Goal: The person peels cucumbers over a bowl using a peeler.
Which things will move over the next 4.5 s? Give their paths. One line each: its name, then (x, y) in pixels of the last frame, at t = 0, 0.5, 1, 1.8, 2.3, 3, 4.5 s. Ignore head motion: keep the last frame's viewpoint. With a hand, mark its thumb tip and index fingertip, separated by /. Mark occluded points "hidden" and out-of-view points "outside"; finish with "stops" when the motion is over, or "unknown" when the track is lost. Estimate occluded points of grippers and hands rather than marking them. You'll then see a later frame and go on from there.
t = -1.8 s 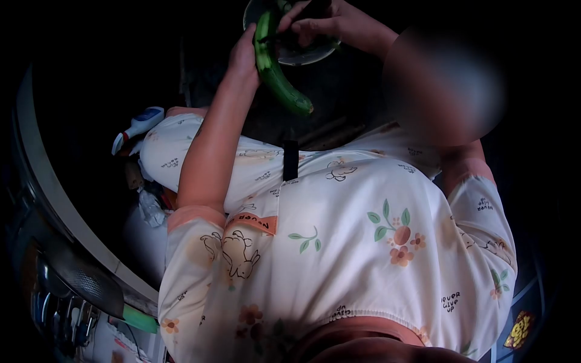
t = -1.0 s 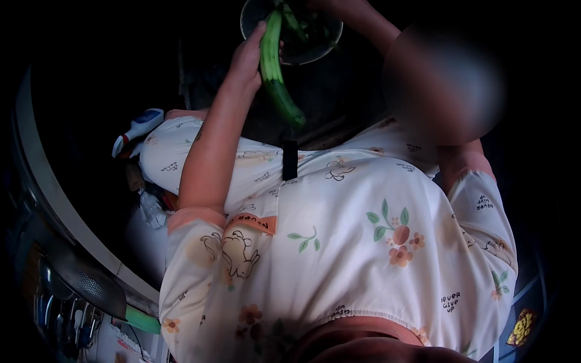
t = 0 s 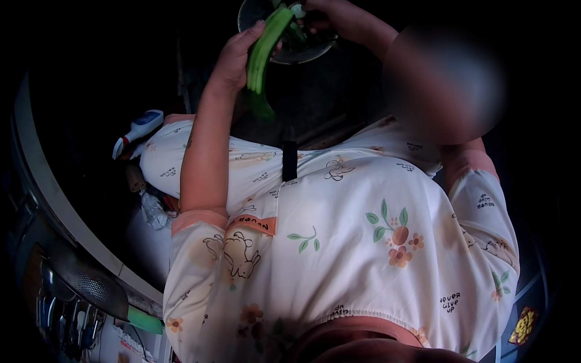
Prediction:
green cucumber: (259, 62) (275, 72) (257, 55) (262, 61) (264, 63) (263, 53) (262, 56)
black-handled peeler: (310, 20) (300, 27) hidden hidden hidden (283, 31) (289, 8)
left hand: (258, 23)/(280, 30) (258, 21)/(281, 25) (242, 24)/(267, 26) (249, 31)/(271, 37) (251, 30)/(269, 37) (253, 30)/(270, 33) (255, 31)/(271, 38)
right hand: (299, 5)/(302, 16) (279, 13)/(291, 23) outside outside outside (285, 31)/(277, 35) outside

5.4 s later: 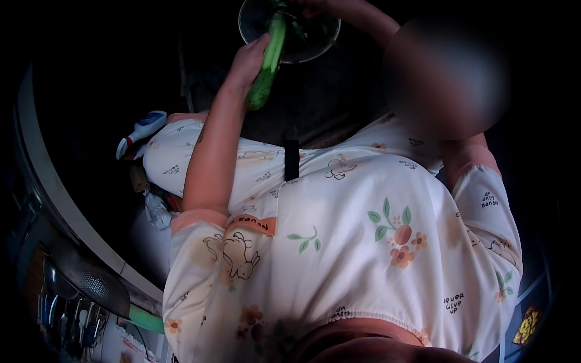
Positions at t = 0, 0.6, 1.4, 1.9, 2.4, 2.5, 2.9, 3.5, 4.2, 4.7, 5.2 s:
green cucumber: (271, 62) (263, 62) (261, 58) (266, 64) (265, 62) (269, 63) (270, 65) (273, 70) (271, 68) (257, 20) (269, 65)
black-handled peeler: (292, 7) (289, 19) (284, 40) (289, 27) (292, 16) (291, 17) (288, 17) (294, 16) hidden hidden (294, 12)
left hand: (269, 33)/(279, 44) (260, 28)/(275, 43) (252, 28)/(273, 32) (263, 30)/(280, 44) (260, 31)/(281, 39) (266, 30)/(286, 35) (270, 33)/(284, 45) (274, 37)/(283, 41) (273, 36)/(284, 49) (239, 18)/(243, 9) (274, 29)/(292, 32)
right hand: outside outside (284, 39)/(275, 41) outside (300, 3)/(292, 5) outside (293, 2)/(284, 6) outside/(287, 3) outside outside/(297, 1) (284, 3)/(278, 6)

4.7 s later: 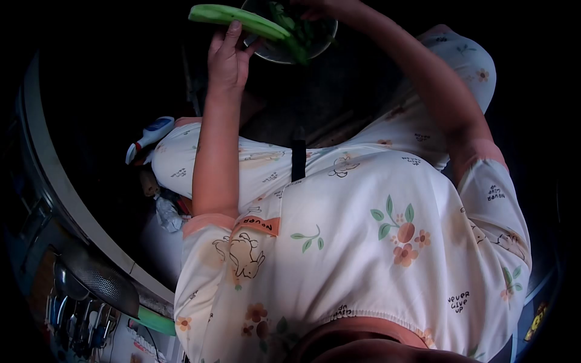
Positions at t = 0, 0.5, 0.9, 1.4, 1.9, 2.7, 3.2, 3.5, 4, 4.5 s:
green cucumber: (254, 24) (269, 66) (273, 70) (273, 63) (271, 68) (266, 63) (266, 62) (265, 64) (266, 61) (271, 63)
black-handled peeler: hidden (290, 13) (283, 25) (293, 9) (288, 15) hidden hidden (283, 26) (281, 25) (287, 16)
left hand: (236, 23)/(239, 13) (270, 31)/(288, 32) (278, 43)/(281, 34) (274, 42)/(279, 36) (262, 40)/(273, 43) (257, 37)/(271, 41) (263, 37)/(279, 42) (260, 40)/(275, 43) (255, 37)/(269, 41) (265, 38)/(282, 46)
right hand: outside/(292, 3) (279, 5)/(273, 8) (278, 18)/(274, 21) outside/(292, 5) (285, 9)/(285, 12) outside/(291, 1) outside (279, 23)/(277, 25) (278, 25)/(276, 26) (290, 5)/(287, 6)

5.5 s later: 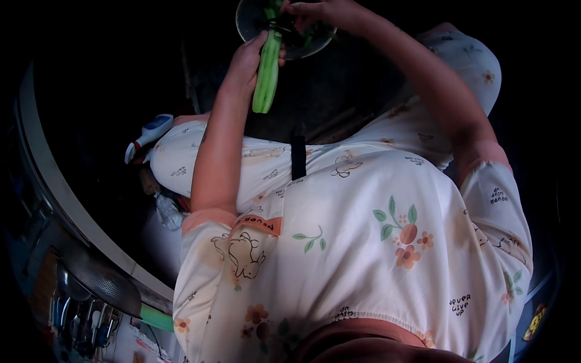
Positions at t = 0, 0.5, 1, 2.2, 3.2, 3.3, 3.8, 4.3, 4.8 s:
green cucumber: (270, 62) (270, 63) (269, 64) (270, 63) (261, 56) (256, 55) (242, 48) (213, 53) hidden
black-handled peeler: (287, 18) (290, 13) (292, 9) hidden (308, 19) (310, 7) (338, 13) outside (304, 1)
left hand: (264, 32)/(279, 37) (263, 31)/(279, 36) (262, 28)/(282, 37) (275, 33)/(283, 40) (268, 36)/(286, 34) (257, 36)/(280, 28) (234, 19)/(248, 13) (173, 31)/(197, 17) unknown
right hand: (287, 7)/(284, 10) outside/(293, 0) (293, 1)/(291, 3) outside (290, 12)/(288, 16) outside/(279, 0) (338, 28)/(345, 25) (292, 6)/(298, 11) (286, 8)/(292, 15)

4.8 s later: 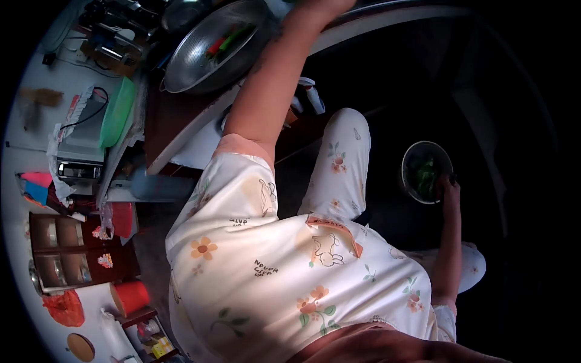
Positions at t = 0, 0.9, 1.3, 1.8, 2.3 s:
black-handled peeler: (450, 181) (433, 171) (443, 182) (453, 194) hidden
left hand: outside (436, 156)/(438, 162) (414, 192)/(410, 185) (441, 195)/(441, 192) (524, 299)/(522, 294)
right hand: (443, 173)/(438, 178) (428, 176)/(440, 162) (464, 185)/(467, 181) (445, 219)/(438, 218) outside

